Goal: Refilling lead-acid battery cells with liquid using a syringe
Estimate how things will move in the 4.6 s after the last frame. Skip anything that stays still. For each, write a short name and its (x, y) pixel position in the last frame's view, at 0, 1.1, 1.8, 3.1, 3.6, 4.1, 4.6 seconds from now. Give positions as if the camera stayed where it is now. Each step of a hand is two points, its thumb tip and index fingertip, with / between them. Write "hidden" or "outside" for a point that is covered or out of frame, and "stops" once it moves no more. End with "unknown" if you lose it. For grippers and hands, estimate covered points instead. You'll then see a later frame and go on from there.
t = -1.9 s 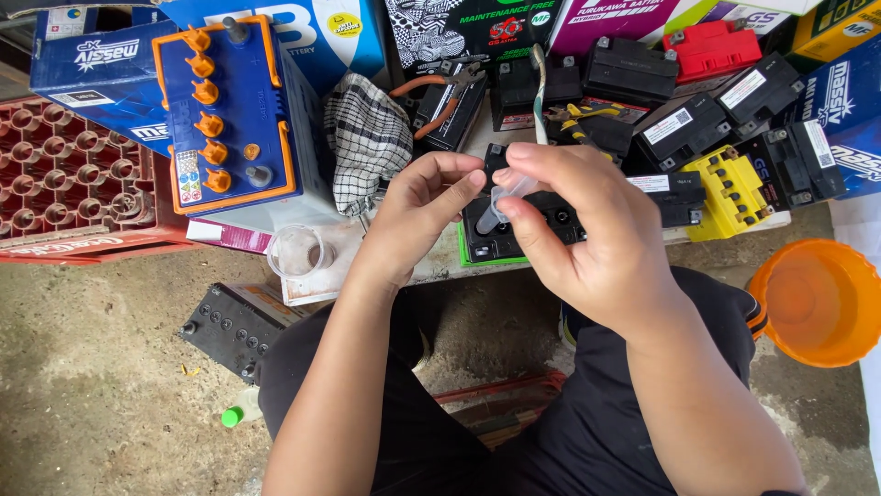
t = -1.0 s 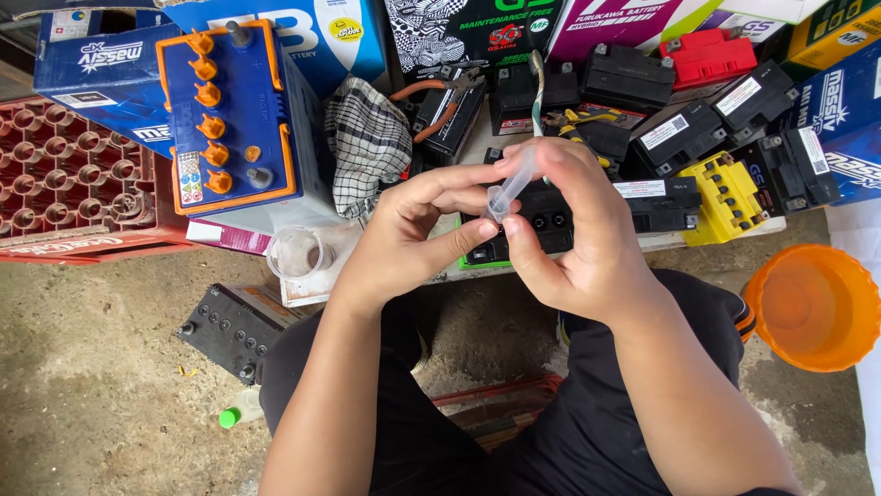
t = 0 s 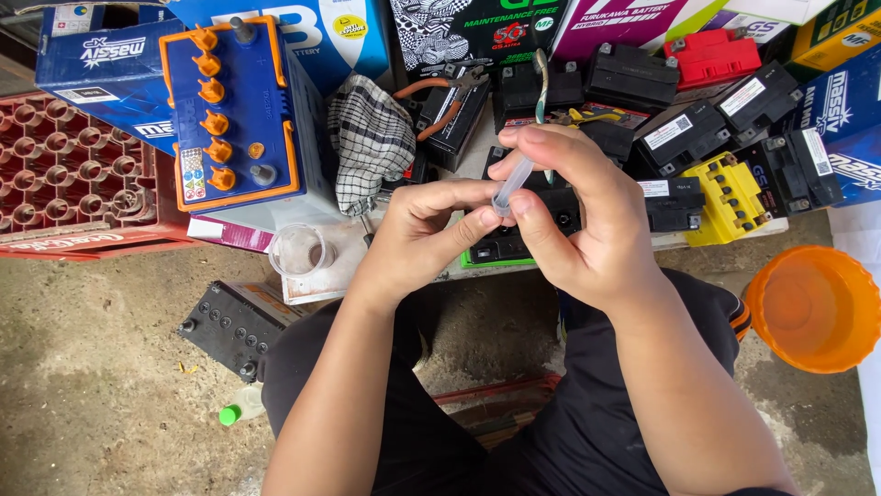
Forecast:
left hand: (493, 220)/(504, 191) (495, 218)/(511, 191) (462, 198)/(472, 165) (484, 173)/(504, 181) stops
right hand: (523, 194)/(524, 145) (543, 177)/(521, 141) (502, 233)/(533, 160) (494, 233)/(521, 171) stops

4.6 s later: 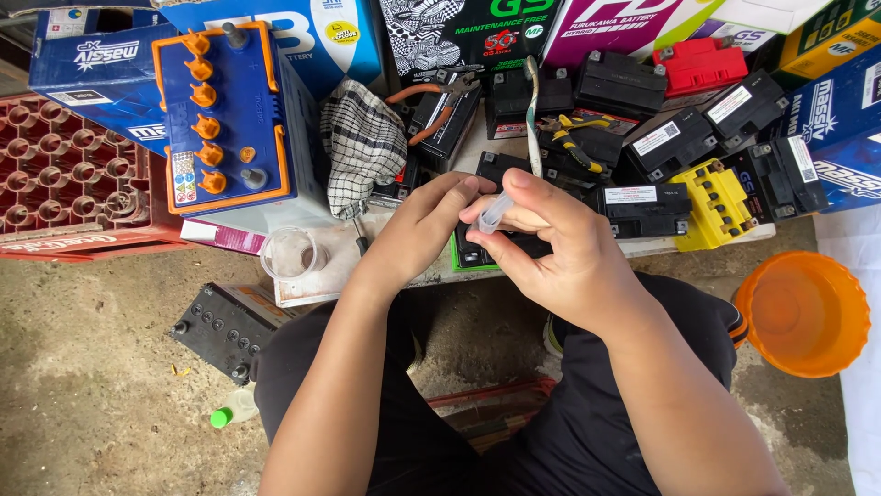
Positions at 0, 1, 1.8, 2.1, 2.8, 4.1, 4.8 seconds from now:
left hand: (473, 183)/(497, 193) (474, 184)/(500, 197) (474, 182)/(490, 205) (473, 183)/(492, 203) (474, 180)/(490, 205) (472, 181)/(491, 203) (471, 181)/(484, 208)
right hand: (485, 242)/(507, 178) (486, 243)/(499, 187) (483, 239)/(487, 179) (486, 241)/(491, 189) (481, 239)/(491, 178) (482, 238)/(492, 185) (480, 237)/(490, 188)

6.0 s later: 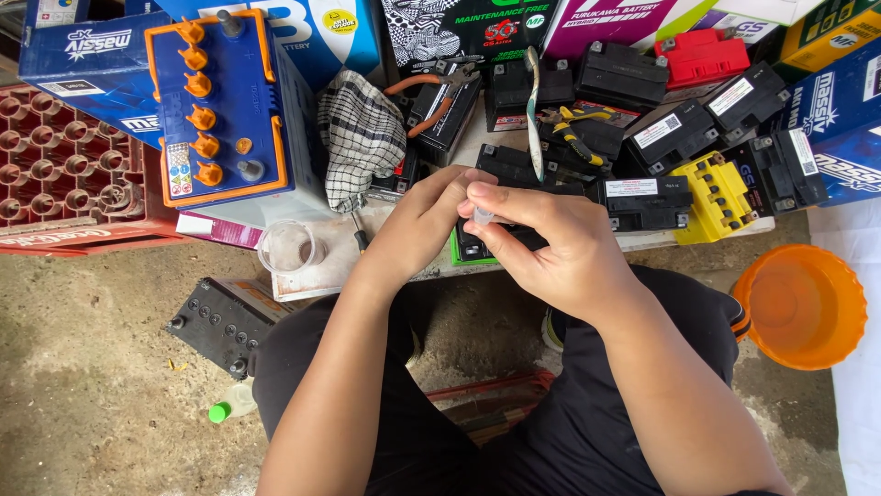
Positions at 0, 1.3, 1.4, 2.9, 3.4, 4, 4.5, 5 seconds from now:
clear plastic syringe: (482, 215) (508, 215) (519, 212) (841, 346) (842, 342) (797, 334) (776, 328) (784, 327)
left hand: (470, 177)/(498, 187) (473, 172)/(498, 184) (472, 172)/(496, 181) (821, 362)/(830, 351) (837, 353)/(841, 346) (797, 337)/(796, 336) (783, 333)/(782, 332) (788, 334)/(786, 332)
right hand: (479, 228)/(481, 194) (493, 233)/(529, 173) (503, 226)/(542, 168) (800, 351)/(823, 334) (844, 345)/(802, 328) (793, 328)/(761, 326) (769, 322)/(749, 324) (777, 320)/(764, 325)

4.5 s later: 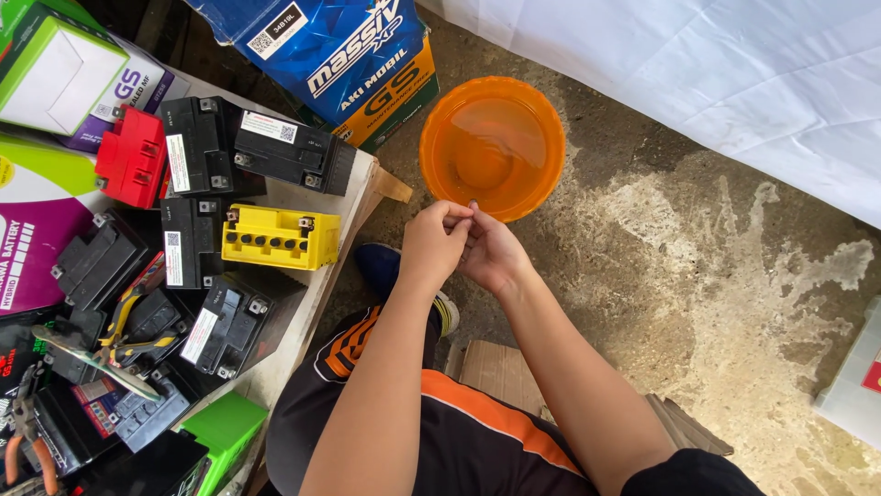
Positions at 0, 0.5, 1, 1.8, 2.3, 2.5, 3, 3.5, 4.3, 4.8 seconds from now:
clear plastic syringe: (471, 209) (467, 209) (466, 212) (463, 218) (459, 221) (458, 217) (426, 261) (261, 392) outside outside
left hand: (465, 222)/(471, 214) (462, 226)/(467, 218) (463, 231)/(467, 221) (463, 242)/(466, 231) (457, 248)/(460, 239) (452, 254)/(456, 242) (409, 281)/(412, 243) (264, 422)/(254, 393) outside outside
right hand: (471, 201)/(462, 220) (467, 199)/(462, 218) (466, 200)/(455, 209) (464, 201)/(453, 208) (463, 197)/(449, 204) (465, 188)/(447, 198) (413, 277)/(404, 277) (286, 415)/(273, 401) outside outside

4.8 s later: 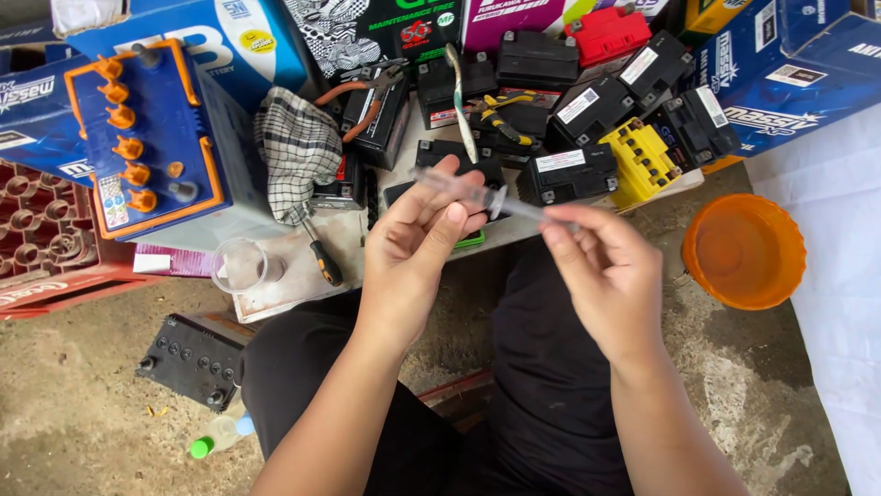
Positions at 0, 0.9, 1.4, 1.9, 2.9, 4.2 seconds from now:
clear plastic syringe: (493, 201) (470, 87) (453, 139) (445, 148) (426, 163) (442, 152)
left hand: (460, 208)/(457, 164) (332, 124)/(345, 120) (386, 147)/(397, 150) (395, 148)/(406, 138) stops
right hand: (552, 235)/(552, 214) (534, 32)/(525, 23) (488, 84)/(481, 47) (475, 97)/(471, 54) (455, 131)/(446, 68) (481, 100)/(480, 42)

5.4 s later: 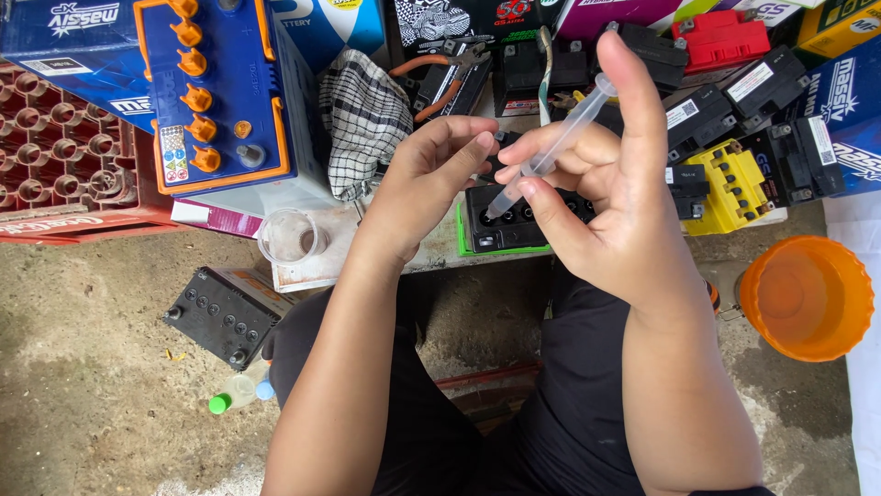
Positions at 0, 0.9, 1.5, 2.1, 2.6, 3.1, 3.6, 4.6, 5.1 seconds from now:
clear plastic syringe: (537, 164) (525, 173) (510, 190) (511, 193) (514, 194) (516, 190) (513, 195) (506, 199) (498, 202)
left hand: (488, 141)/(498, 132) (489, 142)/(499, 132) (489, 143)/(500, 131) (488, 144)/(500, 130) (495, 191)/(529, 153) (501, 210)/(534, 190) (499, 212)/(531, 193) (495, 215)/(523, 200) (494, 212)/(520, 198)
right hand: (526, 180)/(614, 48) (510, 192)/(582, 67) (501, 207)/(524, 123) (502, 217)/(521, 141) (511, 208)/(536, 137) (549, 185)/(539, 136) (546, 164)/(537, 143) (530, 174)/(518, 160) (521, 188)/(511, 170)

